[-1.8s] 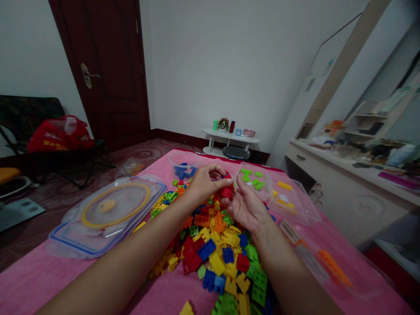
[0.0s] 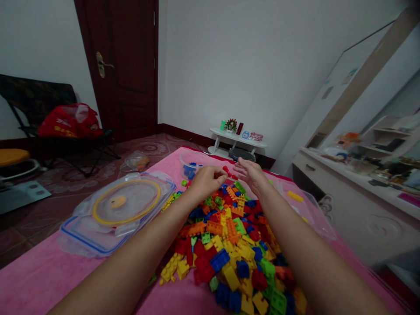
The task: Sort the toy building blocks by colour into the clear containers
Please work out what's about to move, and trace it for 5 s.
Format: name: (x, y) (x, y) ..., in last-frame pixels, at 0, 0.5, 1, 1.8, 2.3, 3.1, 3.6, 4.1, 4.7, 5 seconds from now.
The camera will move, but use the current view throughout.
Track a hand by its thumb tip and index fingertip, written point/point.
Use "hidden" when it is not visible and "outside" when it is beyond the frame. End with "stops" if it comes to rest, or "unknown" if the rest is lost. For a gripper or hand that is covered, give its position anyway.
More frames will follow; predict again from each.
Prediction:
handful of red blocks: hidden (258, 204) (255, 204) (264, 191) (254, 193) (222, 170) (231, 174) stops
light green block: hidden hidden hidden hidden hidden hidden hidden (241, 188) (226, 183) (229, 180)
left hand: (225, 177)/(227, 179) (227, 200)/(232, 196) (225, 205)/(232, 203) (222, 221)/(218, 215) (232, 204)/(228, 201) (226, 162)/(231, 165) (244, 171)/(243, 170) (213, 209)/(211, 202) (225, 182)/(225, 179) (229, 179)/(228, 179)
right hand: (238, 159)/(237, 162) (258, 213)/(257, 202) (256, 215)/(254, 201) (277, 182)/(268, 180) (262, 182)/(260, 185) (330, 173)/(286, 171) (287, 176)/(269, 179) (247, 193)/(246, 185) (237, 190)/(242, 190) (238, 178)/(238, 183)

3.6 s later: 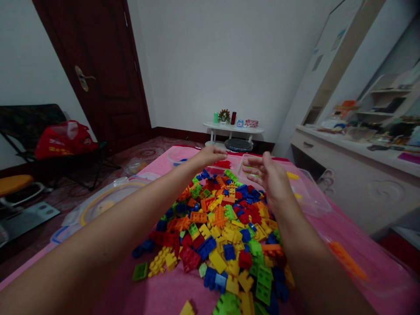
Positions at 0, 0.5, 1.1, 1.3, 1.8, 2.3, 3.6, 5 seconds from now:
pile of mixed toy blocks: (218, 240) (218, 240) (218, 240) (218, 240) (218, 240) (218, 240) (217, 230) (223, 225)
light green block: hidden (227, 175) (212, 172) (214, 169) (228, 178) hidden hidden hidden
small green block: hidden hidden (228, 176) (221, 178) (226, 190) hidden hidden hidden
left hand: (227, 158)/(227, 157) (200, 200)/(198, 193) (207, 172)/(208, 169) (208, 167)/(209, 168) (219, 188)/(220, 173) (202, 183)/(205, 175) (191, 147)/(194, 146) (215, 190)/(217, 182)
right hand: (262, 153)/(249, 161) (233, 179)/(233, 172) (226, 178)/(231, 178) (219, 165)/(221, 171) (220, 182)/(225, 182) (244, 163)/(246, 161) (179, 223)/(186, 213) outside/(192, 300)

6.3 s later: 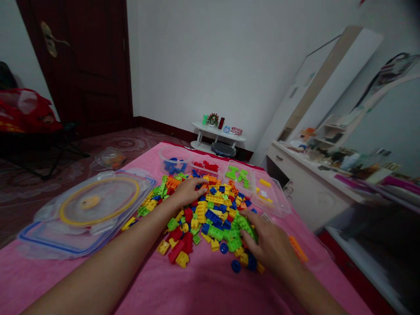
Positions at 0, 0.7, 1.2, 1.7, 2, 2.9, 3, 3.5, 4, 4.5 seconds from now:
long green block: (246, 227) (252, 230) (250, 216) (238, 177) stops
long yellow block: (215, 199) (215, 199) (215, 199) (215, 199) (212, 199) (218, 189) (218, 188) (230, 189) (264, 190) (269, 188)
small yellow block: hidden hidden hidden hidden hidden (206, 199) (205, 192) (210, 180) hidden hidden
left hand: (206, 189)/(208, 183) (206, 189)/(208, 183) (206, 189)/(208, 183) (206, 189)/(208, 183) (207, 189)/(209, 183) (206, 206)/(203, 200) (208, 197)/(204, 192) (224, 183)/(222, 180) (210, 186)/(213, 186) (197, 209)/(197, 198)
right hand: (246, 230)/(240, 213) (248, 237)/(241, 221) (245, 208)/(242, 205) (239, 174)/(240, 169) (218, 202)/(213, 193) unknown

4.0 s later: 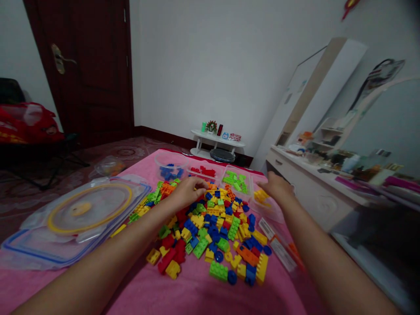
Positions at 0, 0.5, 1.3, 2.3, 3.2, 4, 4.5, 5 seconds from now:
bunch of orange blocks: hidden (205, 185) (207, 184) (224, 191) (281, 232) stops
orange block: hidden hidden hidden hidden hidden (209, 187) (213, 185) (238, 173)
left hand: (204, 190)/(208, 189) (190, 213)/(192, 203) (203, 186)/(211, 179) (225, 182)/(219, 179) (202, 192)/(203, 191) (190, 194)/(198, 188) (212, 179)/(211, 181) (220, 191)/(214, 184)
right hand: (258, 181)/(263, 178) (228, 209)/(226, 203) (238, 193)/(237, 180) (227, 179)/(220, 178) (262, 208)/(260, 202) (221, 200)/(216, 196) (210, 187)/(211, 179) (234, 173)/(236, 173)

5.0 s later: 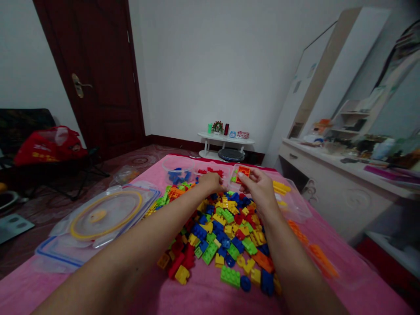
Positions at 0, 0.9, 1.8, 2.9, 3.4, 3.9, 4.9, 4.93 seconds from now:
small orange block: hidden hidden (223, 169) (246, 191) hidden hidden hidden hidden
left hand: (228, 192)/(222, 185) (230, 197)/(224, 188) (226, 171)/(226, 179) (252, 197)/(243, 208) (213, 184)/(214, 180) (178, 202)/(185, 195) (204, 211)/(209, 205) (204, 211)/(209, 205)
right hand: (239, 172)/(241, 172) (235, 177)/(237, 178) (235, 177)/(237, 178) (250, 194)/(244, 178) unknown

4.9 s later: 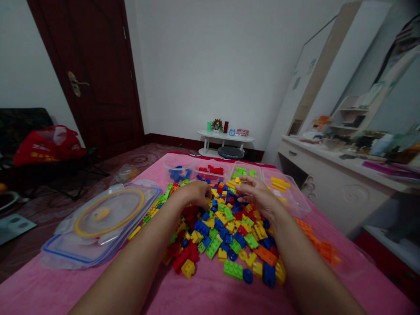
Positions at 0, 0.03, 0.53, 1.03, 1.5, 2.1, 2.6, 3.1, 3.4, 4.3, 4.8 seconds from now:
yellow studded block: (234, 184) (234, 183) (236, 173) (243, 182) (250, 185) hidden hidden hidden hidden hidden hidden
yellow arch block: hidden hidden (222, 176) (228, 170) (249, 177) hidden hidden hidden hidden hidden hidden
small yellow piece: hidden hidden hidden hidden hidden hidden hidden hidden hidden (217, 206) (234, 196)
left hand: (205, 208)/(211, 202) (206, 208)/(211, 202) (228, 181)/(224, 181) (231, 176)/(231, 166) (223, 182)/(235, 167) (222, 194)/(227, 186) (212, 208)/(219, 204) (218, 193)/(218, 192) (223, 180)/(220, 182) (209, 207)/(212, 204) (206, 222)/(213, 211)
right hand: (236, 187)/(238, 179) (237, 186)/(239, 178) (238, 177)/(240, 169) (250, 170)/(241, 171) (253, 172)/(252, 172) (250, 165)/(249, 166) (253, 211)/(247, 201) (242, 195)/(242, 194) (234, 184)/(238, 194) (220, 205)/(218, 201) (224, 206)/(224, 206)

